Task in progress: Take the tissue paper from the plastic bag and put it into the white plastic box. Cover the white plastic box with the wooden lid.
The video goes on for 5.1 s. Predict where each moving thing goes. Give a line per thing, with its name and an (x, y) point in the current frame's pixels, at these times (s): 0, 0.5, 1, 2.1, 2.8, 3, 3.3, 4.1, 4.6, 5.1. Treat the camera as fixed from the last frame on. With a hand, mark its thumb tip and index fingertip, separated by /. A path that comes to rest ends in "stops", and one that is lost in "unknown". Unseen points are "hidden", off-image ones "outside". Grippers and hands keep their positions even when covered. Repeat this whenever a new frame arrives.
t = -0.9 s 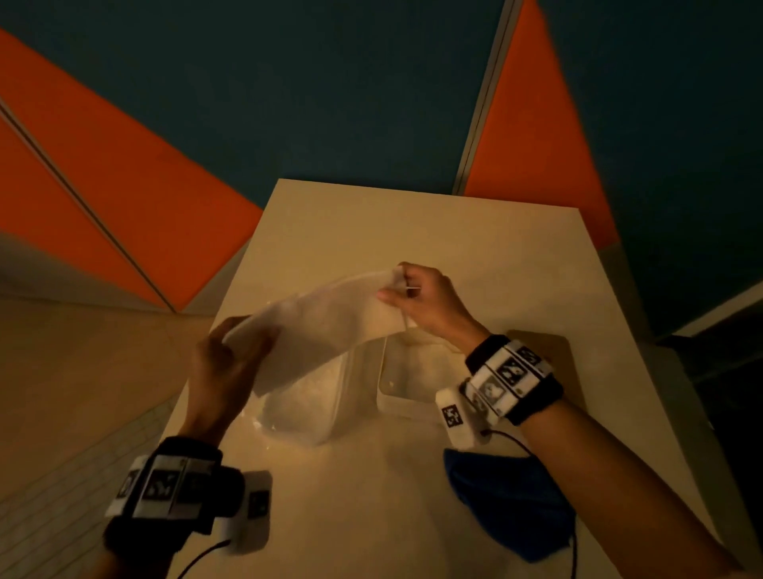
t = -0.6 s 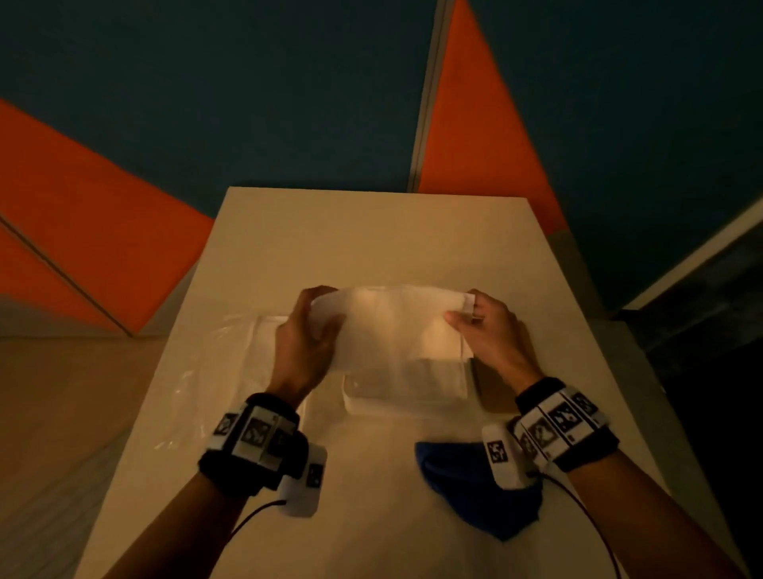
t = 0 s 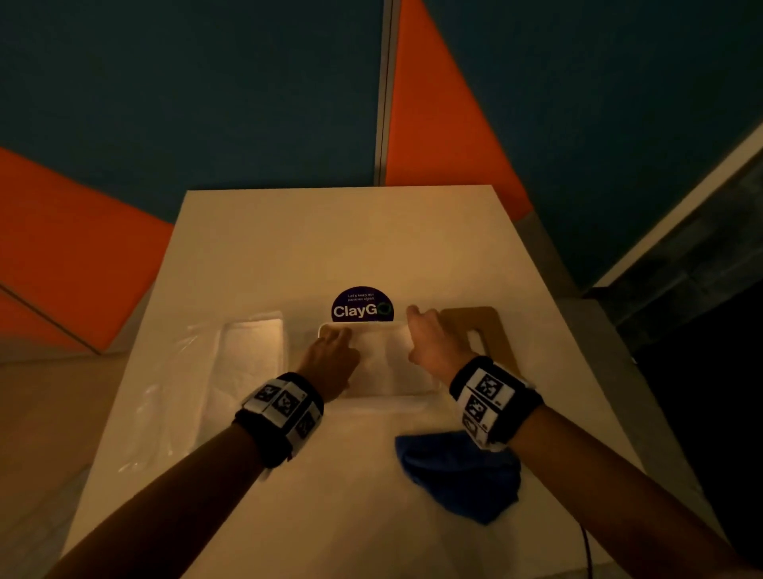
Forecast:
slotted wooden lid: (480, 341) (480, 341) (483, 346) (382, 353) (400, 360) (407, 363) (413, 367) (401, 375) (397, 370) (408, 370)
left hand: (349, 387)/(352, 359) (346, 382)/(346, 356) (326, 341)/(321, 327) (322, 362)/(312, 346) (394, 372)/(388, 364) (400, 368)/(394, 359) (405, 363)/(406, 358) (369, 361)/(383, 364) (372, 348)/(373, 349) (392, 360)/(389, 348)
right hand: (419, 345)/(412, 320) (407, 373)/(404, 362) (450, 368)/(474, 335) (398, 396)/(374, 358) (398, 399)/(388, 376) (400, 400)/(397, 379) (398, 401)/(396, 379) (401, 413)/(390, 372) (408, 405)/(392, 316) (408, 403)/(392, 316)

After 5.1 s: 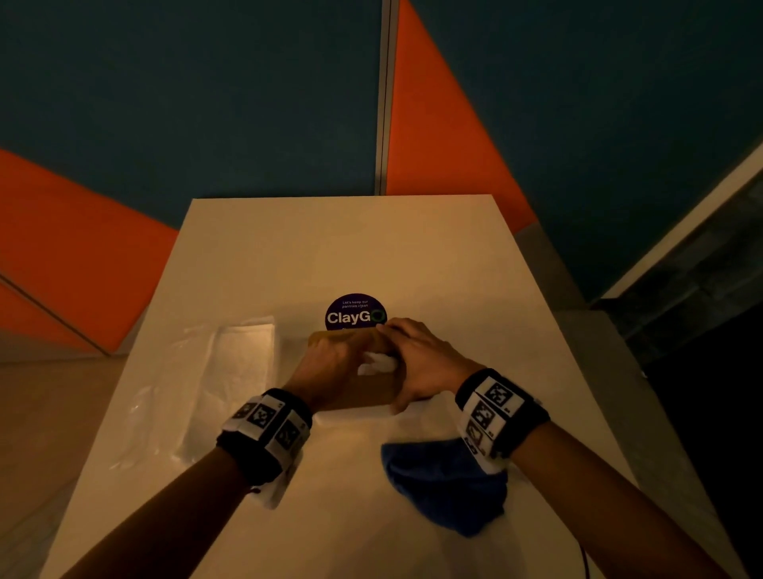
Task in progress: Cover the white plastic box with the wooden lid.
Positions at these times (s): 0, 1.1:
left hand: (375, 366)/(374, 354) (332, 419)/(344, 332)

